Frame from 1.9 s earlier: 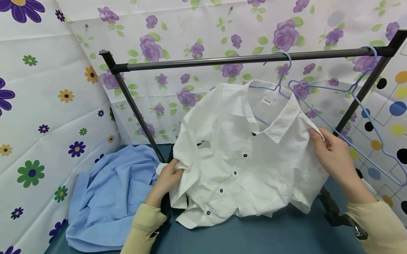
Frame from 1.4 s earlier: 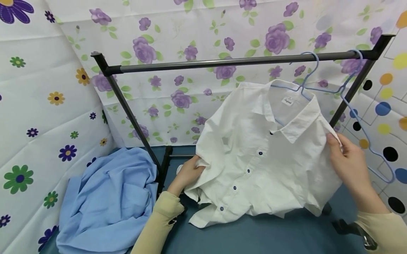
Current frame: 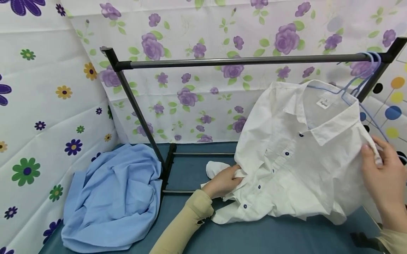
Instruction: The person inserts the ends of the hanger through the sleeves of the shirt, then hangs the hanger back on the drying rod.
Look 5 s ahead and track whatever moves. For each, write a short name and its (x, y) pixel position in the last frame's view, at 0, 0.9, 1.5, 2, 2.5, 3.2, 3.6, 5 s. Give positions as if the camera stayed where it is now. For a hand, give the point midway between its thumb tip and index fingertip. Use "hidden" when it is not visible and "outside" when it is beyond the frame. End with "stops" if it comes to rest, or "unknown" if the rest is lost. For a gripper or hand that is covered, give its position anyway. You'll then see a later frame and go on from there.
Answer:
white shirt: (302, 154) (294, 150) stops
blue wire hanger: (344, 89) (338, 89) (335, 90) (332, 90) stops
light blue shirt: (113, 198) (113, 198) (113, 198) (113, 198) (113, 198) (118, 195) (121, 195) (132, 203)
left hand: (240, 170) (229, 146) (230, 156) (208, 159) (135, 158) (90, 177) (99, 186) unknown
right hand: (364, 142) (346, 146) (341, 147) (354, 151) (319, 160) (222, 176) (191, 190) (152, 221)

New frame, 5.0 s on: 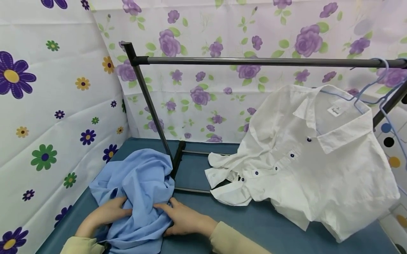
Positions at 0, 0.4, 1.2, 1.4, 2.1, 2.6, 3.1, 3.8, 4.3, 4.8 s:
light blue shirt: (140, 198) (153, 194) (194, 189) (209, 187) (217, 200) (219, 197) (221, 192) (228, 194) (231, 194) (219, 192)
right hand: (158, 217) (165, 209) (202, 192) (220, 186) (243, 187) (261, 173) (265, 163) (264, 174) (269, 166) (241, 180)

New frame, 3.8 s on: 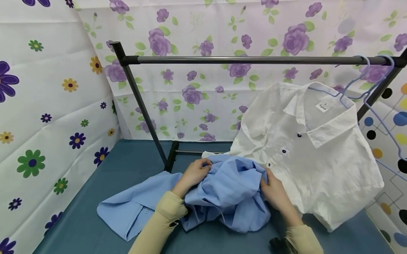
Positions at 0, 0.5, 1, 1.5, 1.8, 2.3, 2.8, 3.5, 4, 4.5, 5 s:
light blue shirt: (223, 192) (226, 191) (214, 190) stops
left hand: (209, 165) (213, 167) (196, 159) (184, 169) (184, 184) (190, 194) (189, 195) (181, 190) (182, 185) (180, 176) (185, 167)
right hand: (257, 171) (262, 163) (235, 177) (206, 214) (207, 216) (212, 215) (215, 212) (224, 209) (227, 204) (228, 195) (222, 193)

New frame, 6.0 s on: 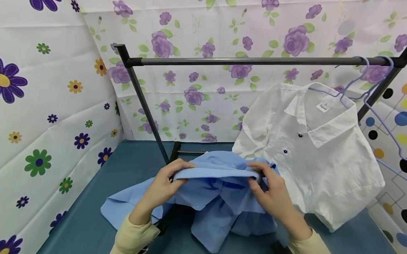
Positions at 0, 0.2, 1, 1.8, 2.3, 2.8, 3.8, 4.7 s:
left hand: (191, 170) (186, 164) (193, 162) (197, 164) (196, 158) (194, 150) (198, 155) (199, 155)
right hand: (244, 170) (245, 170) (250, 157) (254, 161) (254, 161) (256, 157) (255, 162) (247, 170)

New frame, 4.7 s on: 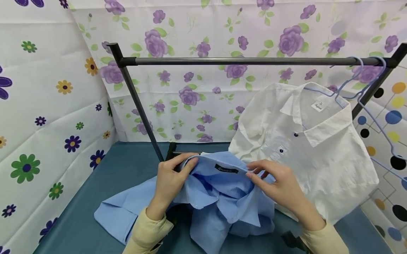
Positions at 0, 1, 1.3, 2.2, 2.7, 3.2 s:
right hand: (244, 170) (299, 140) (328, 126) unknown

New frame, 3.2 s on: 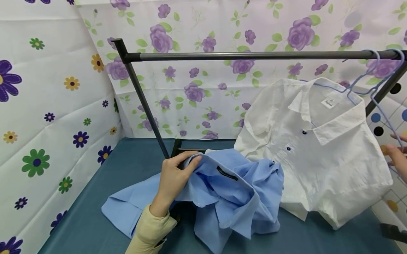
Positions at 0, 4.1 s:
blue wire hanger: (374, 90) (299, 96)
right hand: (386, 136) (374, 182)

